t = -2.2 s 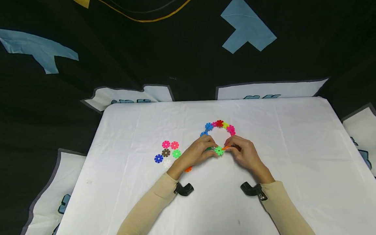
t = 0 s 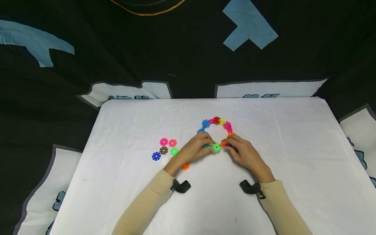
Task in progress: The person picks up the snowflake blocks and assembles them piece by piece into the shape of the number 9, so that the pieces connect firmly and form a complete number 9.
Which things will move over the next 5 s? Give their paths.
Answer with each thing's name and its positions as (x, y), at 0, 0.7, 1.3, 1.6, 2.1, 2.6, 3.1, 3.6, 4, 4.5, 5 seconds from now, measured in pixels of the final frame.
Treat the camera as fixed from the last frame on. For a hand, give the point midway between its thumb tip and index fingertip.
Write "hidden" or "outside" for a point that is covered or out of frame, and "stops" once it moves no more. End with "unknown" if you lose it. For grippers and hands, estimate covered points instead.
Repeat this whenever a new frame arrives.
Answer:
multicolored snowflake block ring: (216, 134) (217, 136) (218, 137) (216, 136) (216, 136) (218, 136) (218, 135) (219, 135) (225, 129) (227, 123) (226, 123)
coral pink snowflake block: (173, 143) (173, 143) (173, 143) (173, 143) (173, 143) (173, 143) (185, 143) (187, 143) (196, 144) (224, 142) (229, 141)
green snowflake block: (175, 151) (175, 151) (175, 151) (175, 151) (175, 151) (175, 152) (182, 151) (184, 152) (192, 153) (219, 151) (235, 148)
orange snowflake block: (186, 166) (186, 166) (186, 166) (186, 166) (186, 166) (186, 165) (189, 167) (191, 168) (198, 170) (226, 168) (242, 165)
orange snowflake block: (176, 159) (176, 159) (176, 159) (176, 159) (176, 159) (179, 159) (184, 159) (186, 160) (193, 161) (220, 159) (237, 155)
white snowflake block: hidden hidden hidden hidden hidden (184, 151) (189, 151) (192, 151) (200, 152) hidden hidden
left hand: (211, 148) (211, 149) (212, 151) (208, 151) (189, 141) (169, 147) (181, 151) (184, 152) (191, 153) (219, 151) (233, 144)
right hand: (218, 145) (220, 148) (218, 149) (217, 150) (219, 148) (222, 146) (221, 144) (223, 142) (229, 137) (233, 133) (233, 134)

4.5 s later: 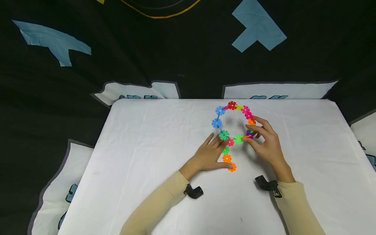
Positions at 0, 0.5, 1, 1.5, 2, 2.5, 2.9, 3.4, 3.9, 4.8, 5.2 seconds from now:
multicolored snowflake block ring: (234, 123) (233, 122) (215, 142) (200, 149) (199, 148) (191, 142) (182, 140) (196, 151) (200, 158) (202, 158) (198, 158)
white snowflake block: (202, 162) (202, 162) (202, 162) (202, 162) (202, 162) (202, 162) (202, 162) (220, 153) hidden hidden (220, 152)
coral pink snowflake block: (230, 142) (236, 141) (242, 139) (249, 138) stops
green snowflake block: (226, 150) (242, 147) (244, 144) stops
orange snowflake block: (232, 167) (248, 165) (248, 165) (248, 165) (248, 165) (248, 165) (248, 165) hidden hidden hidden hidden
orange snowflake block: (227, 159) (244, 155) hidden hidden hidden hidden (243, 155) hidden hidden hidden hidden
left hand: (225, 150) (239, 144) (196, 124) (194, 133) (193, 132) (184, 127) (177, 126) (194, 136) (199, 143) stops
right hand: (240, 133) (240, 134) (222, 148) (213, 154) (224, 149) (213, 161) (203, 167) (218, 152) (216, 152) (214, 155) (224, 153)

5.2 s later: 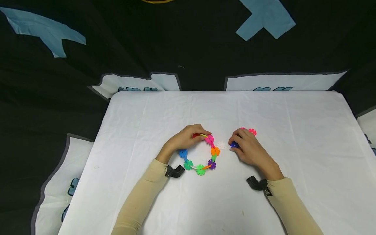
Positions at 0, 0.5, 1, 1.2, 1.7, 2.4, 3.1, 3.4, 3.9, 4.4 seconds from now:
dark blue snowflake block: (234, 145) (238, 146) (232, 143) (224, 146) stops
left hand: (203, 136) (204, 141) (204, 146) (207, 146) (211, 146) (210, 152) (210, 150) (210, 150) (210, 149) (209, 147)
right hand: (225, 146) (230, 147) (225, 146) (221, 147) (219, 149) stops

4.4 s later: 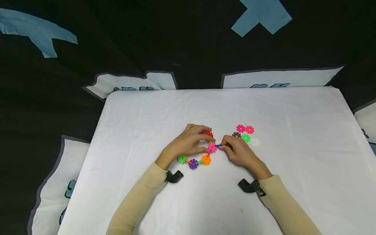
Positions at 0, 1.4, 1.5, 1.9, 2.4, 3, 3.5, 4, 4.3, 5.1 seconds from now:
multicolored snowflake block ring: (194, 147) (201, 134) (201, 133) (201, 134) (198, 150) (201, 156) (200, 158) (194, 153) (197, 154) (198, 155)
left hand: (206, 145) (205, 145) (204, 144) (211, 139) (211, 145) (211, 149) (212, 150) (204, 147) stops

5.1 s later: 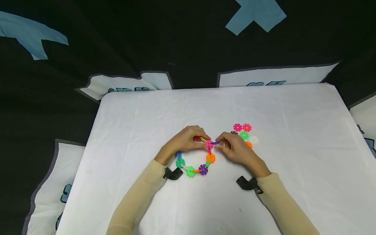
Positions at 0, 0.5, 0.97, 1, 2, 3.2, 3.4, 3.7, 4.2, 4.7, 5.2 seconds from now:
multicolored snowflake block ring: (195, 155) (189, 152) (190, 152) (191, 152) (189, 154) (187, 152) (187, 150) (187, 151) (187, 151) (187, 151) (183, 150)
dark blue snowflake block: (216, 143) (209, 139) (210, 140) (211, 141) (212, 143) (207, 140) (208, 140) (207, 139) (208, 141) (208, 140) (203, 136)
white snowflake block: hidden (219, 143) (219, 140) (219, 140) (218, 142) (213, 142) (213, 142) (213, 140) (215, 142) (216, 141) (210, 135)
brown snowflake block: (234, 133) (234, 133) hidden hidden hidden (235, 135) (235, 137) (229, 137) (223, 141) (222, 140) (217, 135)
left hand: (204, 144) (196, 140) (203, 142) (204, 143) (205, 143) (205, 142) (210, 143) (210, 141) (211, 143) (211, 141) (206, 137)
right hand: (211, 143) (213, 143) (215, 137) (215, 137) (213, 140) (229, 136) (229, 138) (222, 140) (216, 143) (217, 142) (234, 127)

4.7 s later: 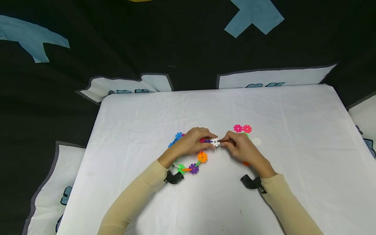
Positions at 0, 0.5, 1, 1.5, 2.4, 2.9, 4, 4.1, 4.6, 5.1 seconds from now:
white snowflake block: (216, 142) (210, 137) (210, 138) (211, 139) (211, 139) (211, 139) (212, 139) (212, 139) hidden hidden
bright pink snowflake block: (238, 128) (238, 128) (230, 136) (226, 137) (225, 136) (224, 137) (224, 137) (224, 137) (223, 136) (220, 134)
coral pink snowflake block: (247, 129) (247, 129) (247, 129) (247, 129) (247, 129) (247, 129) (249, 132) (249, 131) (235, 134) (228, 135)
left hand: (211, 143) (206, 138) (207, 140) (208, 141) (207, 140) (209, 140) (206, 138) (209, 137) (219, 137) (215, 135)
right hand: (217, 143) (233, 128) (226, 133) (222, 133) (221, 133) (220, 134) (244, 132) (244, 132) (231, 135) (225, 137)

